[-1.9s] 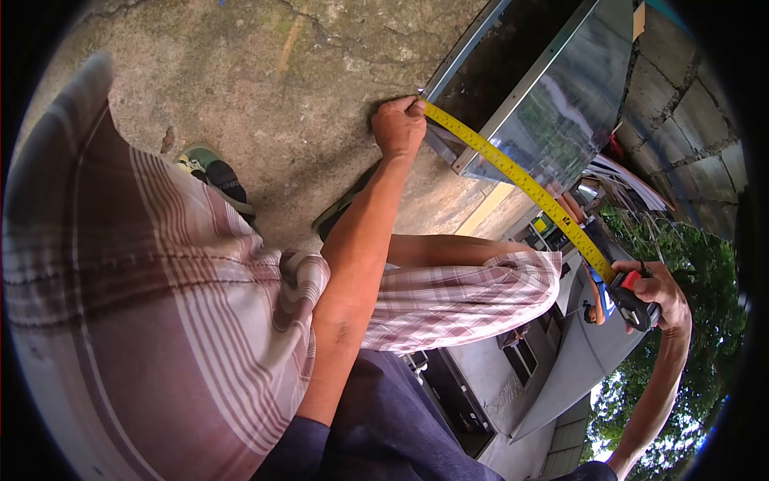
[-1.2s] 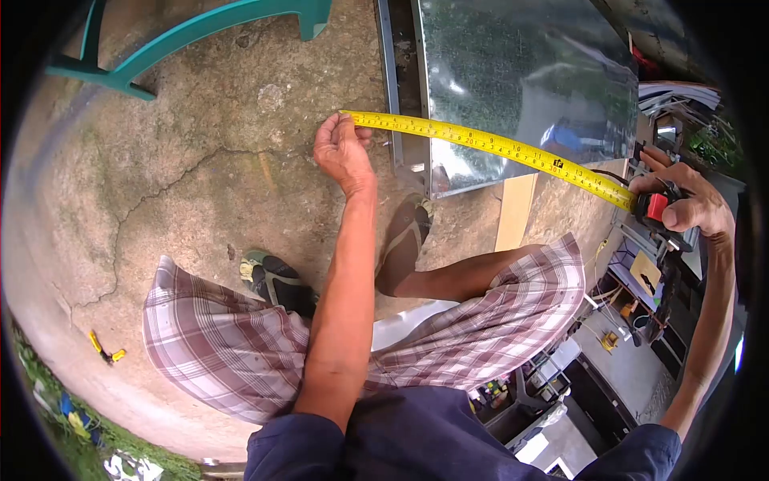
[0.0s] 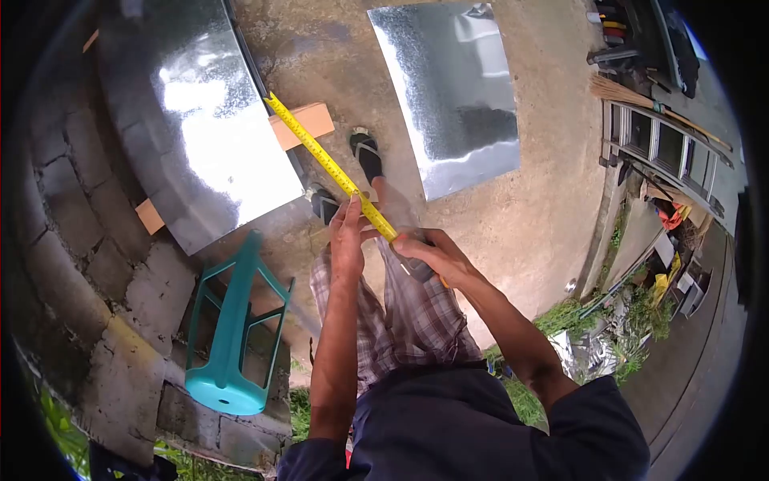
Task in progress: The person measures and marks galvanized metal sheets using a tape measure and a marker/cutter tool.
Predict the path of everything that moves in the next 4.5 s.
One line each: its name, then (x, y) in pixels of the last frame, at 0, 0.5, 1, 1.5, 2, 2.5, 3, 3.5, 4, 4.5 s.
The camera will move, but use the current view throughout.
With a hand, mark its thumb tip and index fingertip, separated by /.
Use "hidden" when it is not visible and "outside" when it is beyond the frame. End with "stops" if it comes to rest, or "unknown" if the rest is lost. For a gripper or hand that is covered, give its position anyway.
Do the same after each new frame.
black and red tape measure with yellow blade: (411, 259) (439, 278) (483, 297) (406, 248) (382, 222) (391, 224) (389, 229) (389, 229) (397, 224) (409, 216)
gray and yellow utility cutter: (442, 278) (483, 258) (501, 249) (511, 244) (484, 194) (464, 186) (459, 188) stops
left hand: (352, 196)/(367, 197) (435, 243)/(439, 248) (478, 272)/(480, 277) (418, 226)/(413, 234) (393, 206)/(388, 213) (392, 206)/(385, 208) (389, 212)/(381, 215) (391, 212)/(381, 215) (411, 209)/(398, 207) (427, 199)/(418, 197)
right hand: (398, 245)/(398, 244) (439, 268)/(431, 269) (492, 294)/(484, 279) (505, 243)/(503, 245) (476, 196)/(479, 197) (456, 188)/(459, 184) (451, 190)/(453, 186) stops

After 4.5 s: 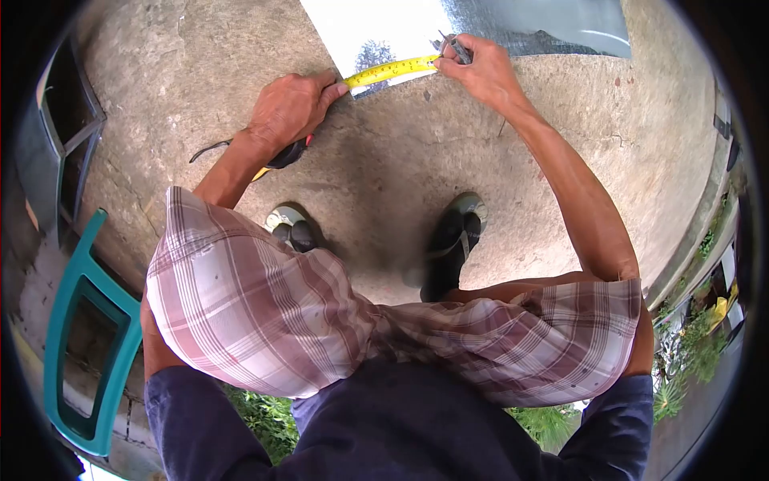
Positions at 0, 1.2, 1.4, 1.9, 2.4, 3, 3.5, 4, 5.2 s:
gray and yellow utility cutter: (461, 51) (459, 54) (468, 53) (496, 112) (466, 79) (460, 68) (457, 69) (458, 68) (571, 59)
left hand: (346, 89)/(327, 89) (344, 95)/(324, 107) (346, 93)/(324, 105) (340, 92)/(316, 108) (339, 90)/(314, 108) (339, 89)/(315, 108) (337, 91)/(313, 109) (336, 90)/(312, 109) (334, 88)/(320, 114)
right hand: (439, 65)/(452, 63) (436, 64)/(447, 59) (441, 64)/(451, 60) (483, 77)/(477, 77) (466, 91)/(466, 101) (467, 102)/(461, 106) (464, 101)/(457, 100) (462, 96)/(458, 103) (566, 73)/(564, 70)

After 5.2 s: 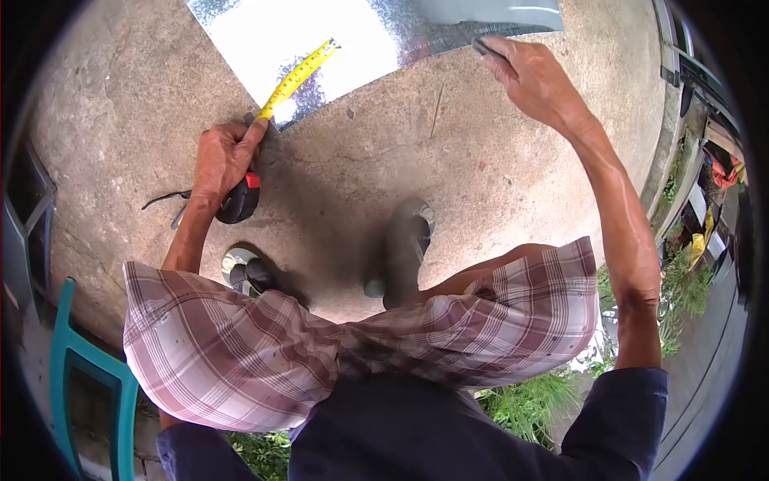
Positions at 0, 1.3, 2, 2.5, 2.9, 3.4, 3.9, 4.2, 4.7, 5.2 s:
gray and yellow utility cutter: (490, 51) (555, 452) hidden hidden hidden hidden hidden hidden hidden hidden
right hand: (487, 65)/(485, 62) (554, 442)/(549, 435) unknown

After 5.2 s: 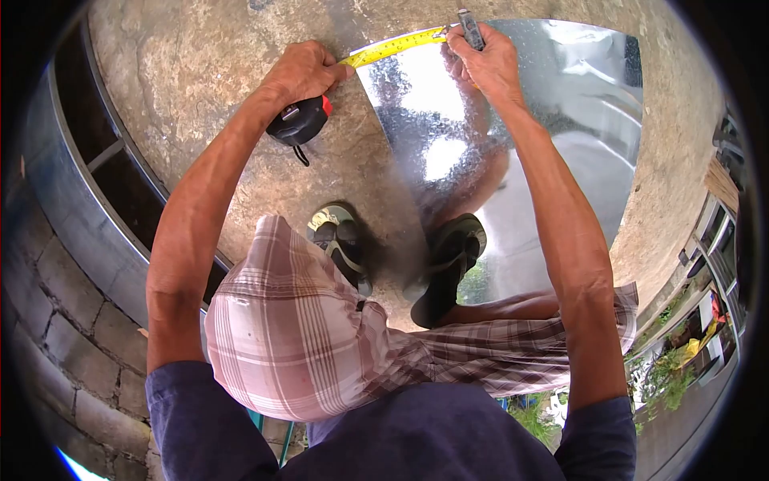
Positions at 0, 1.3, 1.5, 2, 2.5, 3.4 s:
gray and yellow utility cutter: (472, 34) (517, 66) (473, 60) (468, 52) (463, 50) (463, 122)
left hand: (350, 73)/(331, 81) (350, 73)/(326, 84) (351, 72)/(326, 84) (349, 72)/(326, 86) (347, 71)/(328, 83) (324, 46)/(315, 69)
right hand: (448, 36)/(450, 37) (506, 50)/(509, 69) (478, 68)/(486, 80) (469, 65)/(478, 75) (468, 81)/(464, 80) (448, 102)/(459, 121)

